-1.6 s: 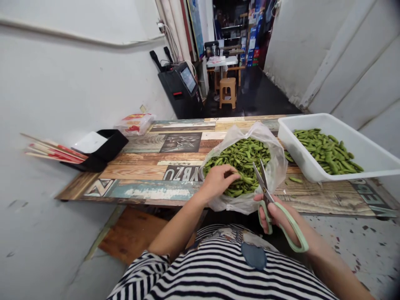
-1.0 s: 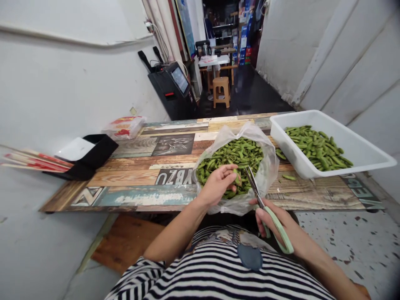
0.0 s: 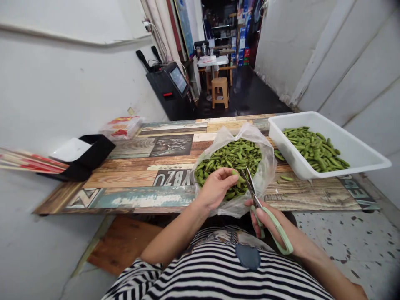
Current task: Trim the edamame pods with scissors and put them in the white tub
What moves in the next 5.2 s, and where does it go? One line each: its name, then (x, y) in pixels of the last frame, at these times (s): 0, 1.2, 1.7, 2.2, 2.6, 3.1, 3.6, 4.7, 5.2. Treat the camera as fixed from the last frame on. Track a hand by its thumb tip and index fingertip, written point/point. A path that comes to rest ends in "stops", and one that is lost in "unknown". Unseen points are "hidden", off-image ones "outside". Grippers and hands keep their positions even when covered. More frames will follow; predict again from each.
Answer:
handful of green edamame pods: (238, 176) (238, 180) (232, 181) (229, 183) (235, 180) (241, 180) (229, 183) (231, 178) (231, 180)
left hand: (241, 177)/(236, 174) (240, 180)/(237, 179) (239, 186)/(238, 182) (239, 184)/(240, 187) (241, 182)/(237, 181) (247, 183)/(238, 183) (230, 178)/(234, 178) (247, 183)/(239, 182) (248, 182)/(244, 182)
right hand: (254, 207)/(245, 207) (258, 207)/(251, 205) (252, 215)/(246, 206) (251, 215)/(246, 209) (254, 208)/(247, 209) (252, 207)/(244, 211) (262, 206)/(254, 207) (255, 209)/(249, 209) (250, 207)/(246, 212)

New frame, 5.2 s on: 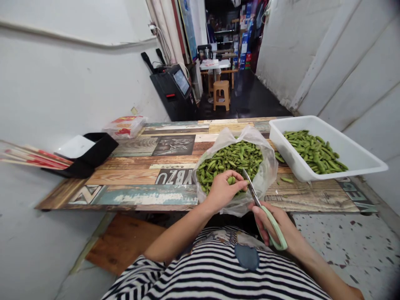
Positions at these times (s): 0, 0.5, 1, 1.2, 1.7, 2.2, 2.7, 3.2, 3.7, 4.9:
scissors with pale green handles: (260, 207) (270, 205) (267, 205) (262, 204) (261, 204) (260, 204) (262, 203) (261, 205) (259, 205) (256, 208)
handful of green edamame pods: (233, 179) (233, 175) (233, 171) (231, 174) (229, 171) (227, 175) (229, 173) (231, 172) (235, 172) (218, 174)
left hand: (249, 181)/(245, 182) (249, 170)/(244, 173) (242, 171)/(242, 172) (242, 176)/(242, 176) (245, 172)/(238, 175) (238, 172)/(230, 175) (228, 163)/(232, 161) (244, 177)/(240, 179) (242, 173)/(238, 174) (229, 179)/(227, 180)
right hand: (251, 206)/(247, 211) (264, 205)/(255, 204) (260, 206)/(253, 205) (254, 205)/(248, 205) (254, 205)/(247, 207) (250, 203)/(247, 208) (254, 202)/(249, 204) (251, 208)/(248, 210) (254, 204)/(246, 212) (249, 211)/(243, 212)

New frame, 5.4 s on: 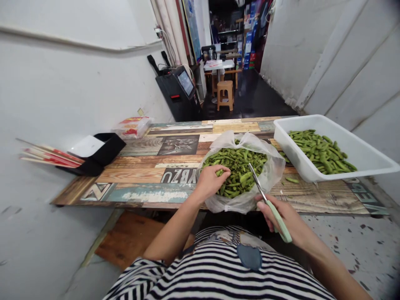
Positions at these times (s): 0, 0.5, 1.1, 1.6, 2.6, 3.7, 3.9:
scissors with pale green handles: (266, 201) (275, 201) (264, 207) (263, 205) (266, 202) (262, 204) (263, 204)
handful of green edamame pods: (221, 172) (227, 176) (235, 179) (232, 173) (218, 173) (228, 172) (230, 174)
left hand: (232, 174)/(232, 175) (239, 178)/(241, 178) (246, 186)/(241, 189) (245, 178)/(242, 178) (228, 171)/(222, 169) (238, 173)/(238, 172) (242, 173)/(239, 172)
right hand: (257, 203)/(253, 202) (264, 202)/(260, 199) (255, 211)/(254, 210) (254, 209)/(256, 214) (258, 205)/(252, 207) (254, 211)/(256, 215) (254, 209)/(253, 209)

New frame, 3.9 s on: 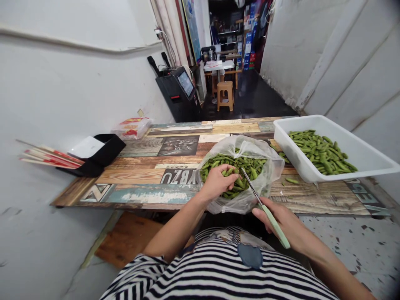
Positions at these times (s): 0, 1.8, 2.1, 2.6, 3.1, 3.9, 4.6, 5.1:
scissors with pale green handles: (262, 205) (283, 216) (273, 209) (262, 208) (261, 208) (257, 207) stops
handful of green edamame pods: hidden hidden hidden (239, 183) (237, 183) (230, 177) (210, 168) (221, 169)
right hand: (253, 210)/(252, 209) (273, 217)/(266, 219) (265, 210)/(259, 212) (253, 213)/(258, 223) (252, 213)/(254, 220) (249, 208)/(256, 228) (245, 215)/(254, 225) (249, 212)/(254, 222)

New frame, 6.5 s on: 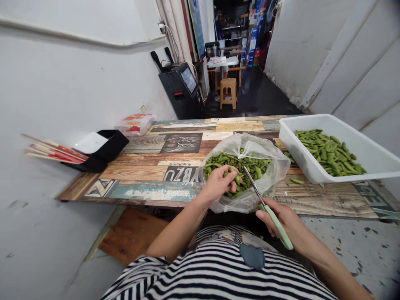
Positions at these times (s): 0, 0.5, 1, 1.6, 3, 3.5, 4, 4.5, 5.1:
handful of green edamame pods: (234, 177) (231, 186) (232, 180) (232, 174) (234, 178) (234, 177) (235, 176) (235, 178) (229, 179)
left hand: (242, 171)/(239, 174) (240, 183)/(237, 189) (226, 168)/(230, 166) (243, 176)/(241, 178) (248, 179)/(242, 182) (225, 161)/(226, 159) (245, 179)/(243, 181) (244, 176)/(242, 176) (236, 175)/(232, 175)
right hand: (255, 213)/(253, 211) (253, 213)/(256, 218) (257, 212)/(254, 212) (256, 213)/(253, 208) (250, 211)/(260, 226) (252, 213)/(252, 220) (256, 217)/(256, 217) (256, 211)/(259, 221) (252, 213)/(260, 224)

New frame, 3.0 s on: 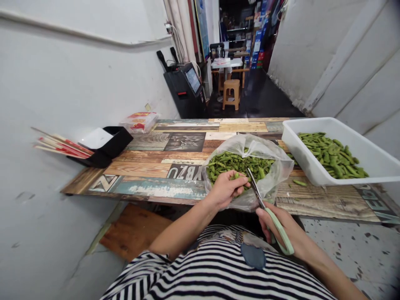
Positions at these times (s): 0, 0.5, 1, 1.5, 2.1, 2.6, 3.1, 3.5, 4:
left hand: (252, 178)/(246, 181) (228, 160)/(230, 159) (249, 178)/(246, 181) (248, 175)/(245, 176) (240, 175)/(235, 174) (235, 168)/(237, 167) (245, 167)/(240, 175) (249, 177)/(246, 175) (250, 180)/(246, 180)
right hand: (253, 210)/(262, 225) (255, 212)/(254, 219) (259, 216)/(259, 216) (259, 210)/(261, 220) (255, 212)/(262, 223) (259, 210)/(261, 220) (258, 212)/(263, 223) (259, 212)/(261, 217) (255, 212)/(259, 218)

